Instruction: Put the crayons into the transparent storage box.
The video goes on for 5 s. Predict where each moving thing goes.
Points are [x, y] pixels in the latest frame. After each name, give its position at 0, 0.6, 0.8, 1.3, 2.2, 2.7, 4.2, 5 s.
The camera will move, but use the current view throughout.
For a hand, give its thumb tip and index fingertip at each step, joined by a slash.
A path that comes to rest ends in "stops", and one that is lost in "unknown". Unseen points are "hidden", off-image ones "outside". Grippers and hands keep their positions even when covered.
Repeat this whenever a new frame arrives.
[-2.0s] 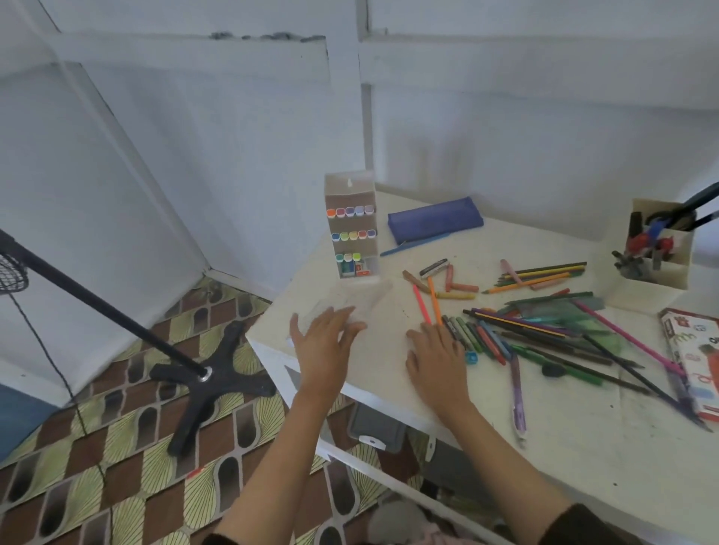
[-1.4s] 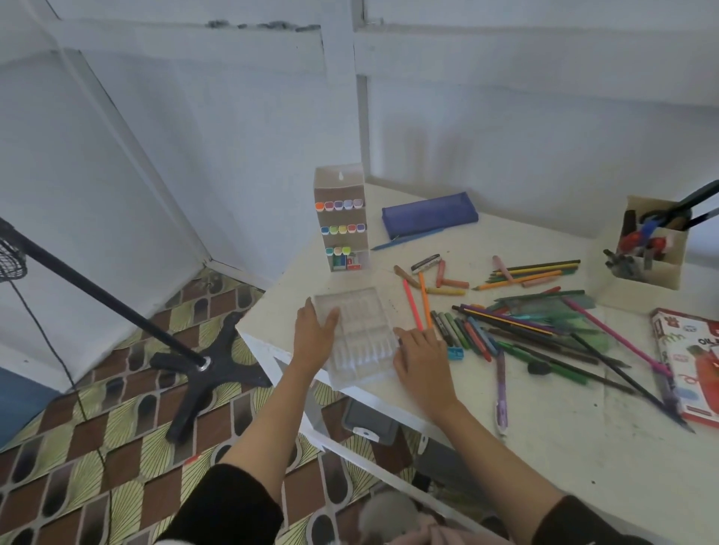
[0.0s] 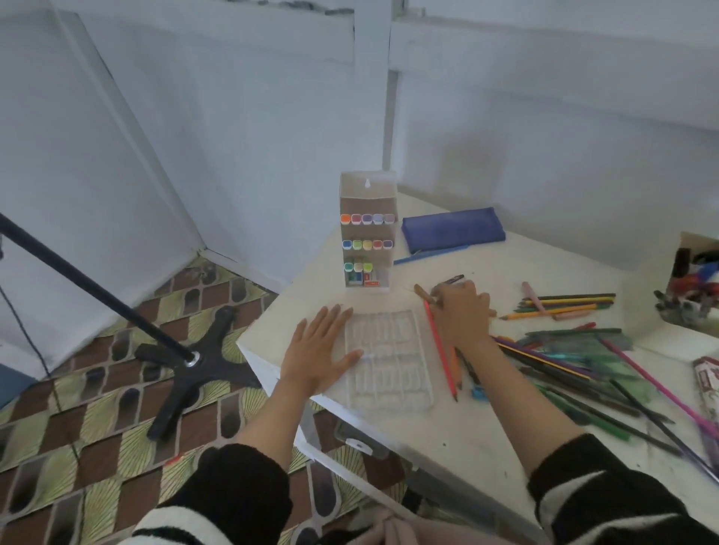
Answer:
brown crayon: [424, 293] [422, 318] [407, 335] [422, 334] [415, 330] stops
black crayon: [453, 280] [453, 280] [453, 280] [453, 280] [453, 280] [453, 280] [407, 330] [413, 327]
off-white crayon: [452, 288] [452, 288] [452, 288] [452, 288] [452, 288] [452, 288] [452, 288] [432, 286]
right hand: [440, 299]/[433, 294] [422, 301]/[420, 288] [405, 321]/[402, 311] [414, 312]/[409, 303] [408, 327]/[407, 305] [406, 323]/[408, 321] [431, 354]/[407, 345] [423, 286]/[421, 280]

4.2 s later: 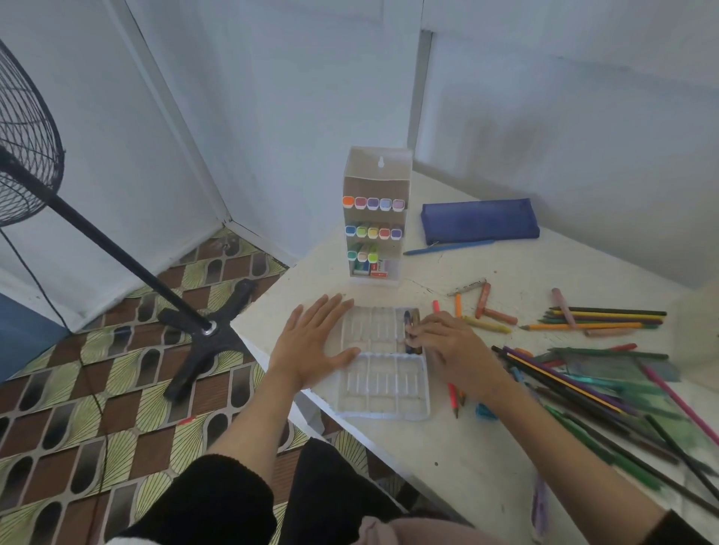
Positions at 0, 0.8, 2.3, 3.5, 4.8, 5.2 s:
off-white crayon: [466, 288] [443, 284] [405, 329] stops
yellow crayon: [488, 325] hidden [480, 322] [395, 331] stops
red crayon: [482, 299] [482, 299] [482, 299] [482, 299] [484, 290] [460, 303]
right hand: [436, 359]/[409, 346] [433, 283]/[432, 276] [490, 327]/[492, 321] [386, 315]/[387, 297] [473, 287]/[480, 272] [437, 322]/[384, 317]

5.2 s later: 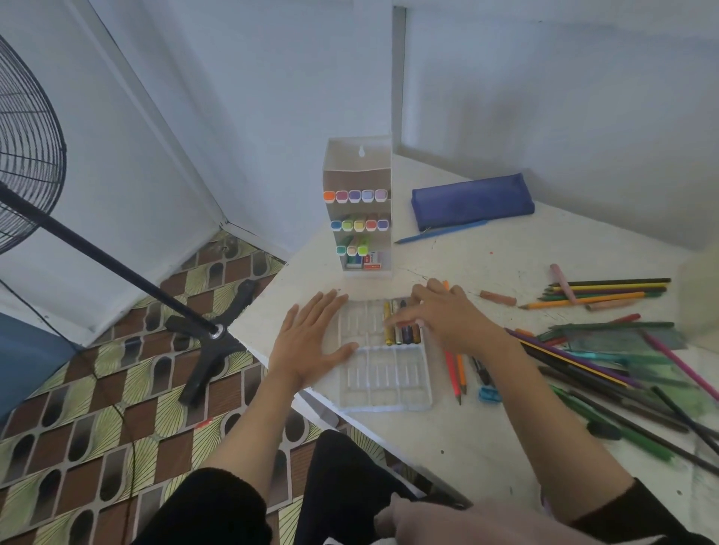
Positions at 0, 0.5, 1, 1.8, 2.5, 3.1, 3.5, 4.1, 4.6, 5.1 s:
red crayon: [454, 289] [419, 310] [380, 335] [375, 323] [379, 327] stops
short red-orange crayon: [498, 298] [498, 298] [498, 298] [498, 298] [497, 297] [466, 292] [371, 323] stops
right hand: [433, 310]/[379, 309] [427, 306]/[376, 315] [389, 334]/[377, 343] [377, 340]/[379, 333] [499, 304]/[498, 291] [454, 302]/[452, 287] [381, 322]/[366, 312] [360, 330]/[351, 300] [403, 312]/[390, 289] [524, 335]/[524, 331]

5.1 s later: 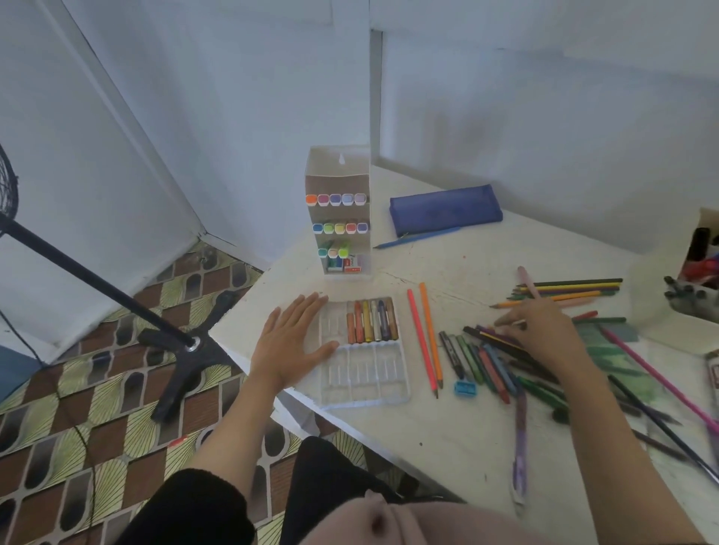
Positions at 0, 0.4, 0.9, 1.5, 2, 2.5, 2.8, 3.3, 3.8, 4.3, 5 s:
orange crayon: hidden [498, 327] [488, 320] [382, 296] [349, 315] [350, 323] [350, 320] [351, 311] stops
pink crayon: [528, 282] [528, 282] [528, 282] [528, 282] [528, 282] [528, 282] [528, 282] [524, 278] [510, 285] [354, 318] [342, 327]
right hand: [496, 332]/[495, 329] [488, 333]/[497, 326] [482, 321]/[479, 317] [378, 292]/[377, 292] [344, 296]/[347, 294] [347, 317]/[361, 316] [347, 330]/[350, 312] [523, 282]/[534, 275] [518, 285]/[517, 275] [359, 306]/[349, 295] [335, 309]/[335, 285]

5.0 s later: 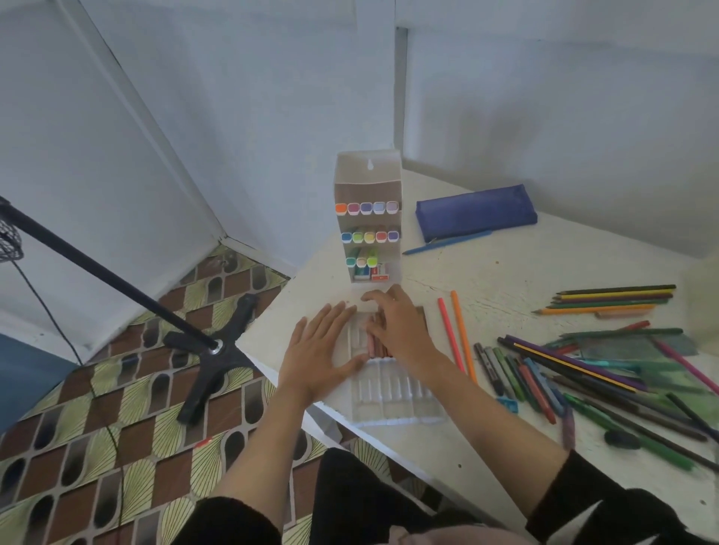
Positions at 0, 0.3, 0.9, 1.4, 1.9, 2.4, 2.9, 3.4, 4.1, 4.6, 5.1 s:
peach crayon: [624, 314] [624, 314] [624, 314] [624, 314] [620, 309] [410, 330] [366, 339] stops
dark gray crayon: [489, 369] [489, 369] [489, 369] [489, 369] [489, 369] [489, 369] [489, 369] [489, 369] [489, 369] [479, 354] [363, 334]
right hand: [363, 320]/[363, 295] [359, 337]/[361, 291] [473, 289]/[468, 281] [596, 317]/[666, 301] [591, 314]/[643, 290] [400, 352]/[400, 310] [369, 353]/[358, 315] [362, 342]/[355, 319] [484, 372]/[499, 361] [491, 363]/[497, 362] [369, 333]/[368, 316]

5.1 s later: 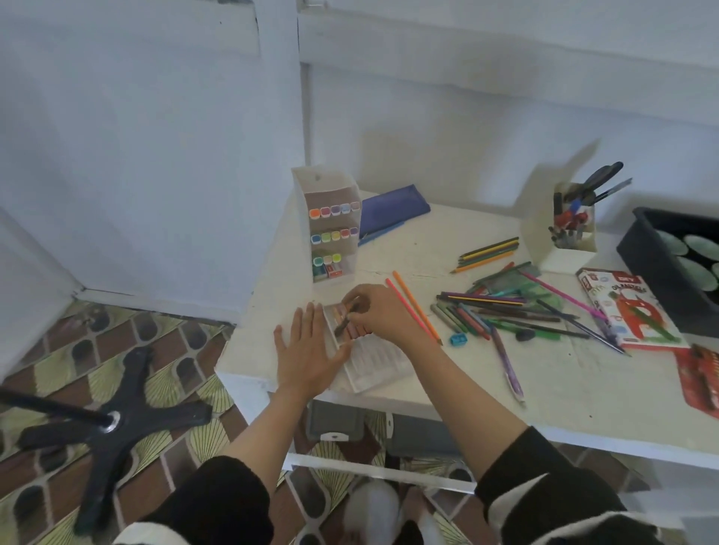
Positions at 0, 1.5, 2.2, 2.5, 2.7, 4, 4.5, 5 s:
light gray crayon: [444, 319] [444, 319] [431, 303] [419, 334] [414, 343] [428, 337] stops
green crayon: [452, 318] [452, 318] [452, 318] [452, 318] [452, 318] [427, 315] [405, 348] [400, 344]
right hand: [350, 316]/[344, 303] [448, 318]/[454, 313] [432, 305]/[432, 304] [409, 315]/[411, 323] [401, 334]/[404, 329] [423, 310]/[424, 304] [403, 367]/[390, 354] [400, 359]/[395, 325]

